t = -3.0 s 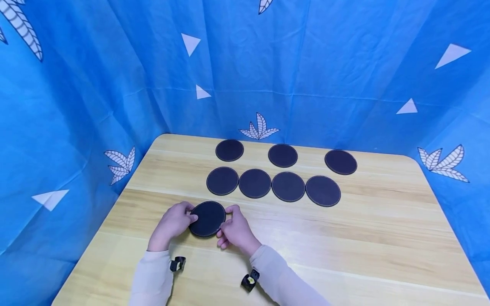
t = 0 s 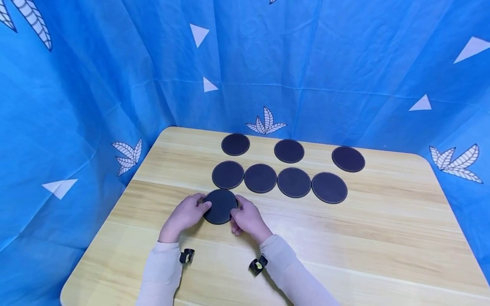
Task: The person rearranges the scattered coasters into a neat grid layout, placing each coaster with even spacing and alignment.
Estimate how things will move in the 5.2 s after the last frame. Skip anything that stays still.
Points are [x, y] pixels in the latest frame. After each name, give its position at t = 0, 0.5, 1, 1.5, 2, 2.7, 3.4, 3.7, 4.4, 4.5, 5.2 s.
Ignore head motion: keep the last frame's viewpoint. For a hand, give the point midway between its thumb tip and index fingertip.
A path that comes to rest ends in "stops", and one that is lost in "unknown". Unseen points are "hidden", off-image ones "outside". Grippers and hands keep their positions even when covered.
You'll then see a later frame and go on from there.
round dark brown coaster: [235, 144] [235, 144] [235, 144] [235, 144] [235, 144] [236, 145] [238, 143] [240, 141] [246, 143] [247, 144] [258, 149]
left hand: [204, 200] [203, 200] [202, 200] [202, 190] [213, 162] [220, 140] [225, 144] [227, 142] [233, 141] [234, 141] [242, 146]
right hand: [231, 203] [231, 203] [231, 204] [237, 195] [246, 166] [247, 143] [248, 138] [250, 138] [257, 142] [259, 143] [270, 148]

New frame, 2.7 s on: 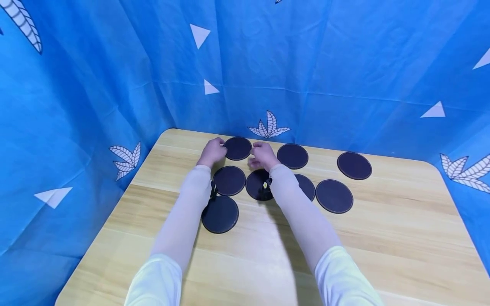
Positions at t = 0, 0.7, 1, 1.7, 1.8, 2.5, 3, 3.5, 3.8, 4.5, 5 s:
round dark brown coaster: [237, 149] [239, 147] [242, 145] [249, 148] [250, 149] [261, 156] [260, 166] [262, 177] [264, 185] [265, 201] [265, 204]
left hand: [221, 144] [227, 148] [229, 146] [234, 145] [236, 146] [244, 152] [242, 162] [244, 172] [245, 179] [247, 193] [245, 195]
right hand: [249, 147] [250, 142] [253, 142] [260, 147] [261, 148] [274, 154] [274, 165] [277, 176] [279, 185] [281, 202] [279, 205]

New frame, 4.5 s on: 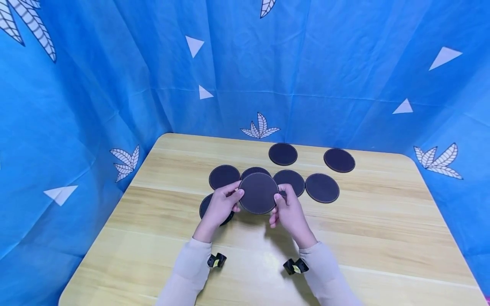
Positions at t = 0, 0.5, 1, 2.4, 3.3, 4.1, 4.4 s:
round dark brown coaster: [258, 193] [257, 196] [256, 202] [255, 218] [253, 213] stops
left hand: [241, 186] [240, 188] [238, 192] [241, 212] [247, 214] stops
right hand: [272, 194] [271, 196] [269, 202] [268, 213] [266, 211] stops

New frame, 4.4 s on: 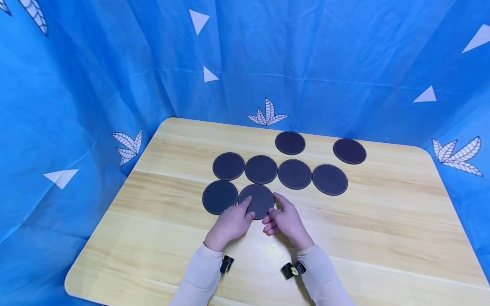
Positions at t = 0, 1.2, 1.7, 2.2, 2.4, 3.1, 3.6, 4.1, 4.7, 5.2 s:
round dark brown coaster: [290, 143] [290, 143] [290, 143] [290, 142] [291, 143] [292, 141] [291, 137] [291, 144] [293, 158] [297, 170]
left hand: [249, 204] [267, 161] [277, 141] [279, 137] [277, 137] [277, 141] [274, 135] [273, 137] [274, 150] [280, 162]
right hand: [269, 201] [297, 158] [305, 147] [301, 146] [301, 145] [302, 143] [302, 139] [302, 142] [305, 154] [312, 167]

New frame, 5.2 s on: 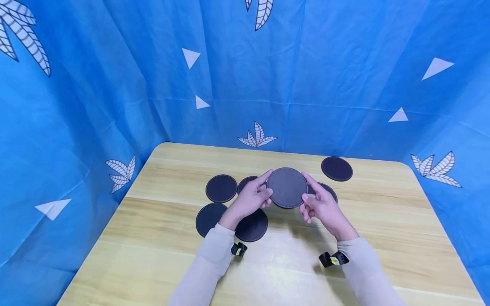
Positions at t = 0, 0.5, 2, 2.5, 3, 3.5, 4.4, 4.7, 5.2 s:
round dark brown coaster: [286, 187] [290, 202] [288, 233] [290, 232] [289, 232] [288, 228] stops
left hand: [270, 179] [274, 195] [271, 225] [275, 226] [275, 226] [276, 223] [278, 223] unknown
right hand: [300, 184] [303, 199] [299, 230] [302, 231] [301, 230] [300, 228] stops

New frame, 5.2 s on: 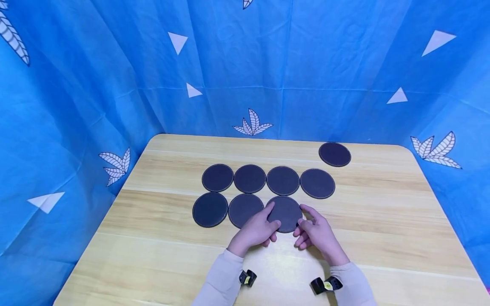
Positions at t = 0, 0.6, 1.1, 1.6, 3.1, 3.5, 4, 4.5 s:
round dark brown coaster: [335, 154] [335, 154] [335, 154] [336, 156] [331, 153] [327, 152] [325, 152] [324, 155]
left hand: [275, 212] [279, 203] [309, 165] [321, 154] [315, 146] [313, 146] stops
right hand: [297, 213] [306, 208] [342, 172] [347, 157] [344, 149] [340, 148] stops

